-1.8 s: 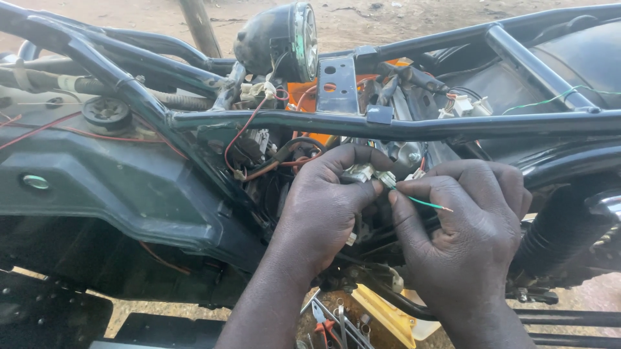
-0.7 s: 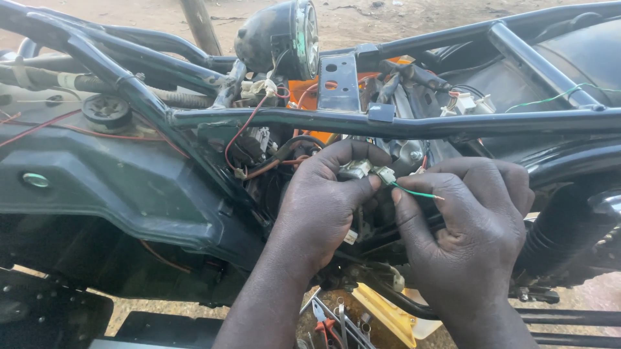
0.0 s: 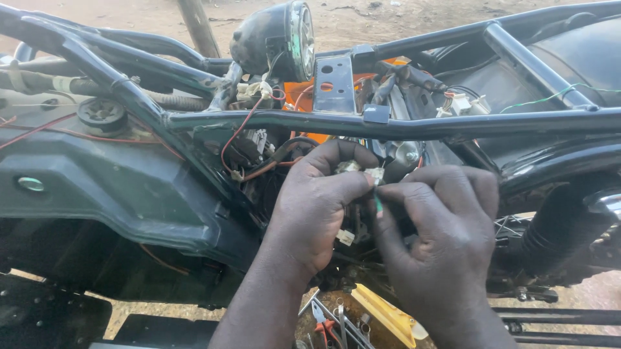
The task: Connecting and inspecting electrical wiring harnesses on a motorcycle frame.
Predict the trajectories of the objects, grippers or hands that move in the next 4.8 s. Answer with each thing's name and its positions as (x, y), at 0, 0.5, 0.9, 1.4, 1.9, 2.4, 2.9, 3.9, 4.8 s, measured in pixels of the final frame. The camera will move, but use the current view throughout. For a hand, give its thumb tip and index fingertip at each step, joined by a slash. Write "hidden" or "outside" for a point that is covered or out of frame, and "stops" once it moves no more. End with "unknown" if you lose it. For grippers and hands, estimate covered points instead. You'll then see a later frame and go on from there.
short green wire with stripped ends: (378, 205) (381, 204) (382, 203) (390, 192) hidden hidden hidden hidden hidden
bunch of white multi-pin harness connectors: (361, 172) (358, 170) (352, 167) (350, 165) (351, 168) (354, 170) (359, 168) (370, 168) (352, 165)
left hand: (375, 182)/(372, 162) (364, 188)/(365, 159) (371, 169)/(363, 158) (364, 174)/(360, 155) (371, 180)/(360, 156) (383, 185)/(367, 147) (371, 177)/(359, 142) (379, 188)/(358, 149) (368, 179)/(358, 140)
right hand: (378, 197)/(383, 190) (363, 209)/(353, 201) (383, 195)/(380, 190) (382, 185)/(388, 185) (376, 201)/(379, 202) (372, 199)/(377, 195) (365, 200)/(378, 194) (362, 204)/(379, 201) (370, 212)/(385, 233)

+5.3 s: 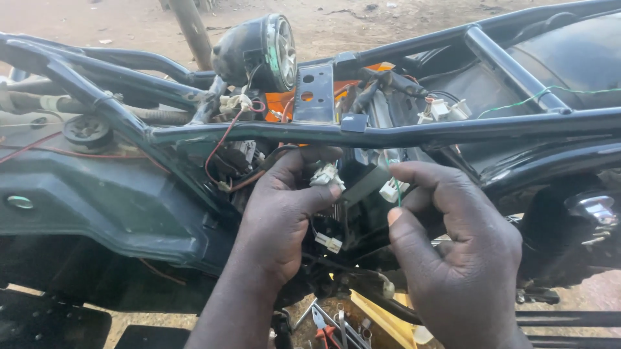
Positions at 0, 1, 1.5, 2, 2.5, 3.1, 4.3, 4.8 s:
short green wire with stripped ends: (398, 189) (453, 175) (419, 183) (414, 189) (422, 193) (421, 194) (492, 195) (438, 207)
left hand: (340, 194)/(340, 156) (343, 196)/(345, 165) (357, 207)/(360, 190) (365, 193)/(364, 192) (375, 199)/(368, 196) (371, 197)/(371, 197) (351, 182)/(355, 170) (387, 222)/(396, 178)
right hand: (404, 212)/(395, 173) (457, 180)/(441, 171) (426, 185)/(413, 177) (401, 196)/(393, 182) (405, 185)/(415, 206) (408, 184)/(414, 195) (452, 171)/(462, 200) (390, 202)/(404, 221)

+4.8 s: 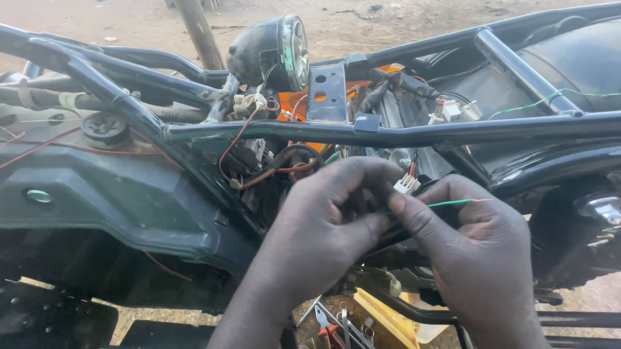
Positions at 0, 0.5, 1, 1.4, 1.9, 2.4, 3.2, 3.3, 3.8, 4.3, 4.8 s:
short green wire with stripped ends: (441, 204) (344, 153) (361, 167) (358, 169) (362, 167) (358, 170) (353, 166) (351, 167) (351, 177) (393, 239) (396, 241)
left hand: (392, 217)/(401, 175) (364, 180)/(376, 174) (390, 191)/(382, 175) (378, 177)/(365, 187) (372, 187)/(388, 164) (372, 179)/(378, 175) (373, 173)/(366, 178) (367, 173)/(366, 176) (366, 195)/(376, 187) (399, 261)/(399, 260) (407, 243)/(398, 243)
right hand: (395, 199)/(408, 217) (426, 196)/(401, 195) (395, 209)/(396, 214) (393, 209)/(394, 213) (411, 211)/(409, 216) (403, 216)/(403, 220) (399, 203)/(397, 200) (397, 205)/(395, 205) (434, 189)/(404, 202) (408, 210)/(394, 202) (416, 202)/(401, 199)

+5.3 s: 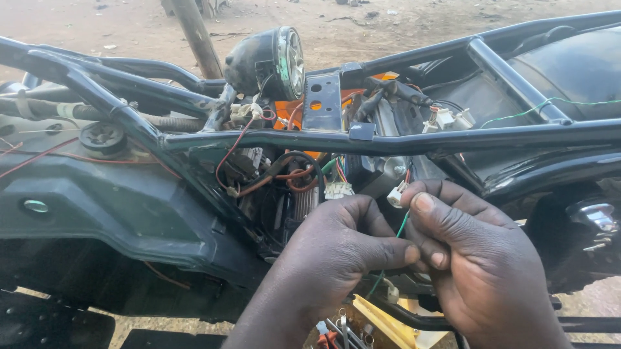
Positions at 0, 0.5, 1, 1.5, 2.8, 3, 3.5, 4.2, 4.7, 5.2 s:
short green wire with stripped ends: (395, 244) (384, 244) (387, 242) (385, 243) (376, 250) (379, 252) (373, 260) (355, 208) (431, 239) (562, 188)
left hand: (420, 257)/(378, 242) (407, 251)/(369, 243) (401, 247)/(383, 246) (417, 256)/(377, 240) (402, 246)/(368, 237) (393, 243)/(386, 237) (394, 263)/(367, 254) (362, 200)/(346, 205) (373, 196)/(368, 218) (391, 214)/(388, 195)
right hand: (420, 199)/(403, 197) (416, 209)/(383, 197) (403, 214)/(389, 214) (408, 205)/(393, 204) (393, 214)/(380, 213) (395, 217)/(382, 214) (391, 229)/(387, 226) (372, 245)/(373, 255) (391, 227)/(393, 214) (530, 178)/(523, 188)

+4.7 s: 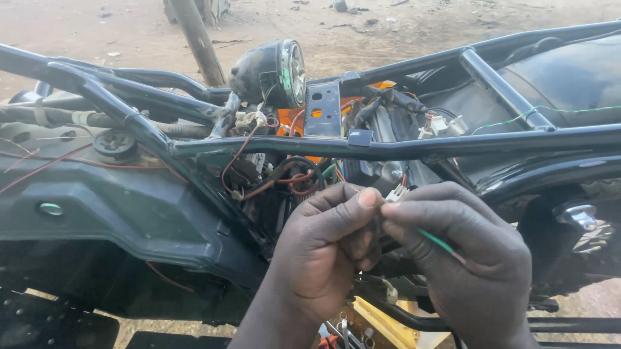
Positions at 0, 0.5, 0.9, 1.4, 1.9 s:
short green wire with stripped ends: (427, 236) (544, 187) (484, 190) (473, 192) (454, 203)
white connector with red wires: (397, 195) (397, 195) (384, 183) (346, 175) (345, 179)
left hand: (372, 196)/(368, 216) (390, 213)/(387, 196) (387, 193)/(387, 169) (351, 190)/(350, 167) (345, 193)/(350, 172)
right hand: (389, 225)/(391, 213) (516, 178)/(511, 187) (453, 183)/(458, 188) (452, 191)/(437, 185) (434, 206)/(419, 196)

